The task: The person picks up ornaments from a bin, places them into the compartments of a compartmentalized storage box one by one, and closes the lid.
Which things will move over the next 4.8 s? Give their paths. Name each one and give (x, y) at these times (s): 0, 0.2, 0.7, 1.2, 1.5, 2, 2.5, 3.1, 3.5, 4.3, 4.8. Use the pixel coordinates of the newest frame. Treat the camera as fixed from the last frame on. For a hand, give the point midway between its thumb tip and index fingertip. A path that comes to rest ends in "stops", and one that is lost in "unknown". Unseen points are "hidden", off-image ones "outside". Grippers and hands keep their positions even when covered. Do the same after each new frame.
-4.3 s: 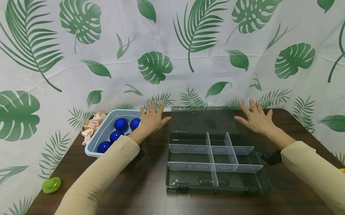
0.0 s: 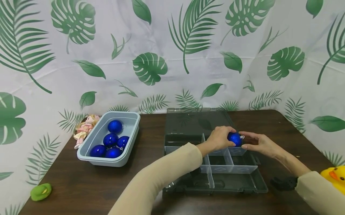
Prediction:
matte blue ball ornament: (115, 127) (115, 127) (115, 127) (115, 127) (116, 126) (116, 127) (119, 128) (122, 119) (158, 115) (210, 134) (214, 139)
left hand: (237, 137) (236, 136) (200, 120) (125, 116) (116, 121) (117, 122) (120, 125) (123, 116) (160, 112) (212, 130) (217, 136)

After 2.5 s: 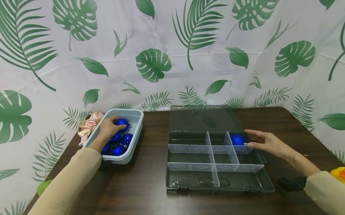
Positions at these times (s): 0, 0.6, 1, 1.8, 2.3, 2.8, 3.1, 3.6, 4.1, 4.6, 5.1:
matte blue ball ornament: (122, 125) (125, 117) (162, 113) (214, 132) (218, 138) (220, 141) stops
left hand: (124, 122) (127, 113) (163, 110) (217, 129) (222, 134) (220, 137) (217, 134) (162, 122) (129, 130) (131, 134) (130, 135)

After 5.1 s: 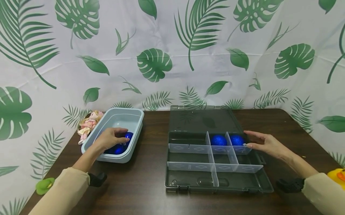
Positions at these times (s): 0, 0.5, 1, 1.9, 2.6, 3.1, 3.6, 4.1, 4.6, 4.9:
shiny blue ball ornament: (127, 138) (130, 120) (171, 121) (186, 134) (186, 139) (178, 139) stops
left hand: (131, 134) (131, 117) (170, 117) (186, 130) (188, 134) (175, 127) (124, 120) (116, 125) (118, 131) (118, 131)

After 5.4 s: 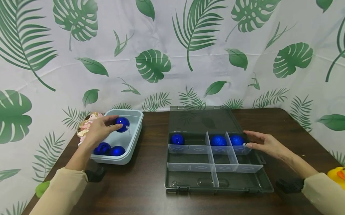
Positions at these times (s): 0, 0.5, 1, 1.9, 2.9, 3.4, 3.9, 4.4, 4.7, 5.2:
shiny blue ball ornament: (122, 124) (170, 123) (218, 132) (244, 147) (246, 158) stops
left hand: (123, 121) (171, 119) (219, 127) (248, 143) (247, 149) (224, 142) (142, 132) (123, 142) (125, 146) (129, 147)

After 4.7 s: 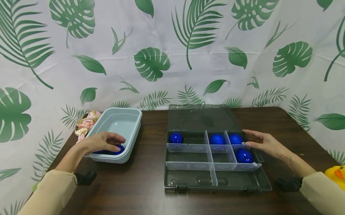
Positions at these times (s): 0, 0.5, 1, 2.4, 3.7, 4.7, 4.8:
satin blue ball ornament: (117, 150) (118, 149) (118, 133) (223, 149) (220, 156) stops
left hand: (124, 145) (127, 146) (124, 127) (230, 145) (165, 131) (117, 134) (117, 135)

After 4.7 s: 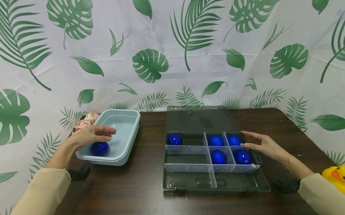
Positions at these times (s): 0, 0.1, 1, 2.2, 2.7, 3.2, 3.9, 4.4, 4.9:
shiny blue ball ornament: (100, 149) (100, 149) (102, 152) (128, 133) (175, 149) (181, 155) stops
left hand: (115, 136) (116, 137) (115, 145) (136, 125) (183, 145) (188, 155) (185, 143) (166, 114) (168, 118)
right hand: (245, 138) (245, 138) (244, 138) (245, 138) (245, 138) (245, 138) (245, 138) (243, 119) (237, 122)

